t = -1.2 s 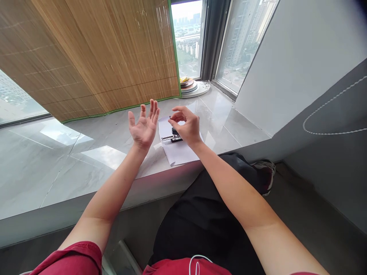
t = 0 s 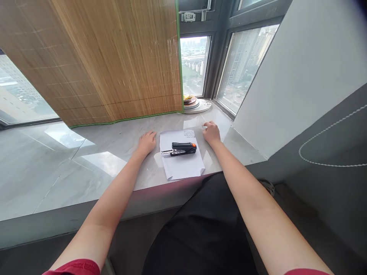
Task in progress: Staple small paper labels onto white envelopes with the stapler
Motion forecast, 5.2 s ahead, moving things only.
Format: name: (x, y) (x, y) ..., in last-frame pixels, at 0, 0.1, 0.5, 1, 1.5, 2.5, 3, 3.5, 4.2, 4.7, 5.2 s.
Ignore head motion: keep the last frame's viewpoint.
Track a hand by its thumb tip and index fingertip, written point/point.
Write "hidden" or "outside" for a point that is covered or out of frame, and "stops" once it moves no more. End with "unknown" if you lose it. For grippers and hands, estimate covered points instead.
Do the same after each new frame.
black stapler with orange button: (182, 149) (182, 149) (182, 149) (180, 150) (181, 150) (184, 150) (186, 150) (185, 150) (191, 148) (187, 148) (206, 131)
small strip of metal staples: (204, 127) (204, 127) (183, 131) (153, 135) (154, 133) (172, 146) (174, 147) (173, 149) hidden hidden hidden
left hand: (153, 138)/(156, 134) (153, 138)/(156, 137) (155, 140)/(151, 137) (157, 136)/(158, 136) (156, 133)/(159, 128) (174, 149)/(173, 146) (175, 150)/(174, 149) (176, 151)/(175, 150) (175, 152)/(172, 149) (176, 143)/(176, 137) (172, 137)/(173, 137)
right hand: (207, 130)/(202, 127) (206, 132)/(202, 128) (183, 134)/(184, 142) (178, 151)/(178, 146) (179, 151)/(180, 148) (184, 149)/(181, 145) (185, 148)/(182, 145) (185, 149)/(182, 145) (186, 147)/(183, 142) (180, 149)/(181, 143) (207, 134)/(208, 130)

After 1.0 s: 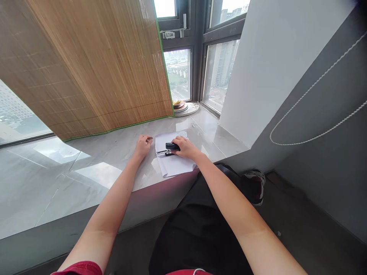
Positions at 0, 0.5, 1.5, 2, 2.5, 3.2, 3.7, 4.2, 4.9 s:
black stapler with orange button: (172, 148) (173, 148) (175, 147) (177, 147) (176, 147) (180, 145) (176, 145) (197, 131) (188, 132)
small strip of metal staples: (148, 140) (149, 137) (166, 147) (168, 148) (167, 149) hidden hidden hidden hidden
left hand: (152, 140)/(152, 140) (150, 137)/(153, 133) (167, 149)/(166, 147) (169, 150)/(168, 149) (170, 151)/(169, 151) (168, 152)/(167, 150) (168, 144)/(169, 139) (166, 140)/(166, 139) (165, 138)/(166, 138)
right hand: (172, 152)/(171, 147) (173, 152)/(173, 148) (177, 149)/(174, 146) (178, 148)/(175, 146) (178, 149)/(175, 146) (179, 147)/(176, 142) (173, 149)/(173, 143) (197, 134)/(197, 130) (185, 135)/(185, 131)

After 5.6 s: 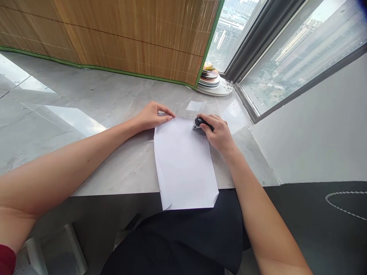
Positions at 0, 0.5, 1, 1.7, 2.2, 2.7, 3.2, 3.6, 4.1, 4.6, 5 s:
black stapler with orange button: (202, 124) (200, 125) (197, 126) (212, 122) (188, 134) (182, 141) (182, 141) (182, 141) (215, 138) stops
white paper sheets: (185, 162) (184, 162) (182, 162) (188, 161) (188, 165) (188, 165) (188, 165) (188, 165) (220, 160) (220, 155) (220, 155)
left hand: (173, 119)/(175, 119) (172, 119)/(175, 119) (171, 119)/(175, 118) (174, 122)/(175, 124) (173, 121)/(175, 121) (172, 116)/(173, 112) (153, 84)/(145, 98) (154, 86)/(146, 99) (156, 88)/(147, 100) (154, 88)/(146, 99) (153, 88)/(145, 100)
right hand: (202, 123)/(195, 118) (200, 124)/(194, 120) (195, 125)/(192, 124) (211, 126)/(212, 120) (192, 135)/(192, 129) (206, 126)/(198, 134) (223, 128)/(218, 141) (187, 138)/(184, 130) (212, 145)/(210, 134) (245, 135)/(243, 139) (244, 134)/(243, 139)

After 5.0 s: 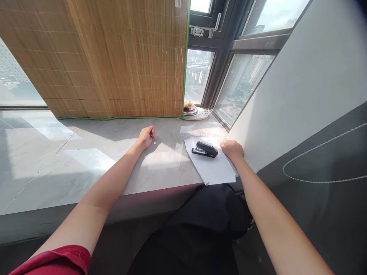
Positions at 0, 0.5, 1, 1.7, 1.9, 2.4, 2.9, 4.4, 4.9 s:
black stapler with orange button: (205, 150) (205, 150) (183, 149) (118, 158) (118, 158) (118, 158) (118, 158) (118, 158) (122, 158)
white paper sheets: (210, 161) (210, 161) (188, 162) (124, 171) (124, 170) (124, 170) (124, 170) (124, 170) (127, 173)
left hand: (155, 124)/(151, 132) (155, 124)/(150, 132) (124, 125)/(119, 132) (100, 128)/(98, 134) (100, 128)/(98, 135) (106, 126)/(99, 135) (113, 125)/(104, 135) (124, 134)/(113, 139) (118, 128)/(108, 137)
right hand: (224, 143)/(226, 147) (205, 136)/(203, 132) (182, 139)/(182, 132) (125, 142)/(123, 131) (164, 132)/(165, 138) (196, 139)/(196, 143) (191, 144)/(191, 148) (174, 151)/(175, 156) (129, 164)/(127, 157)

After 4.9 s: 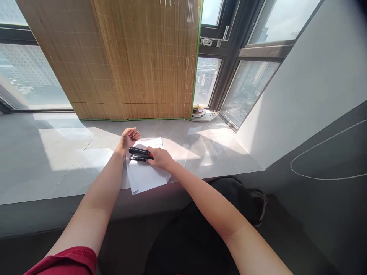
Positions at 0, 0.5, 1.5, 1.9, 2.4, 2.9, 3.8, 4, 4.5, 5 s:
black stapler with orange button: (140, 154) (181, 149) (186, 151) (186, 151) (185, 150) (183, 144) (184, 154) stops
white paper sheets: (147, 167) (187, 161) (190, 161) stops
small strip of metal staples: hidden hidden hidden hidden hidden hidden hidden (175, 138) (177, 137) (217, 122)
left hand: (137, 128)/(128, 135) (162, 130)/(156, 139) (169, 144)/(171, 143) (168, 142)/(171, 143) (167, 142)/(170, 142) (166, 132)/(173, 137) (173, 133)/(173, 135) (178, 138)/(178, 137) (180, 139)/(179, 133) (153, 140)/(152, 140)
right hand: (147, 160)/(145, 154) (185, 155)/(186, 148) (199, 146)/(198, 151) (198, 149)/(200, 154) (188, 152)/(188, 146) (193, 146)/(186, 145) (185, 158)/(185, 152) (187, 147)/(188, 144) (178, 138)/(178, 140) (217, 123)/(215, 124)

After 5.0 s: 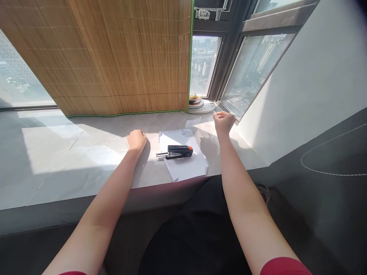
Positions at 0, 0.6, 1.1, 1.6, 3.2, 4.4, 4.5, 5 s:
black stapler with orange button: (178, 152) (178, 152) (178, 152) (178, 144) (185, 139) (208, 131) (208, 132) (201, 131)
small strip of metal staples: (215, 114) (205, 123) hidden hidden hidden hidden hidden hidden
left hand: (146, 136)/(144, 137) (149, 132)/(152, 127) (157, 129)/(156, 125) (163, 130)/(164, 131) (170, 141)/(171, 139) (169, 141)/(169, 137) (167, 140)/(167, 137) (173, 141)/(173, 137)
right hand: (215, 114)/(213, 116) (208, 126)/(205, 124) (185, 135)/(183, 134) (178, 146)/(178, 144) (185, 141)/(184, 139) (207, 131)/(206, 127) (208, 132)/(206, 127) (200, 131)/(198, 128)

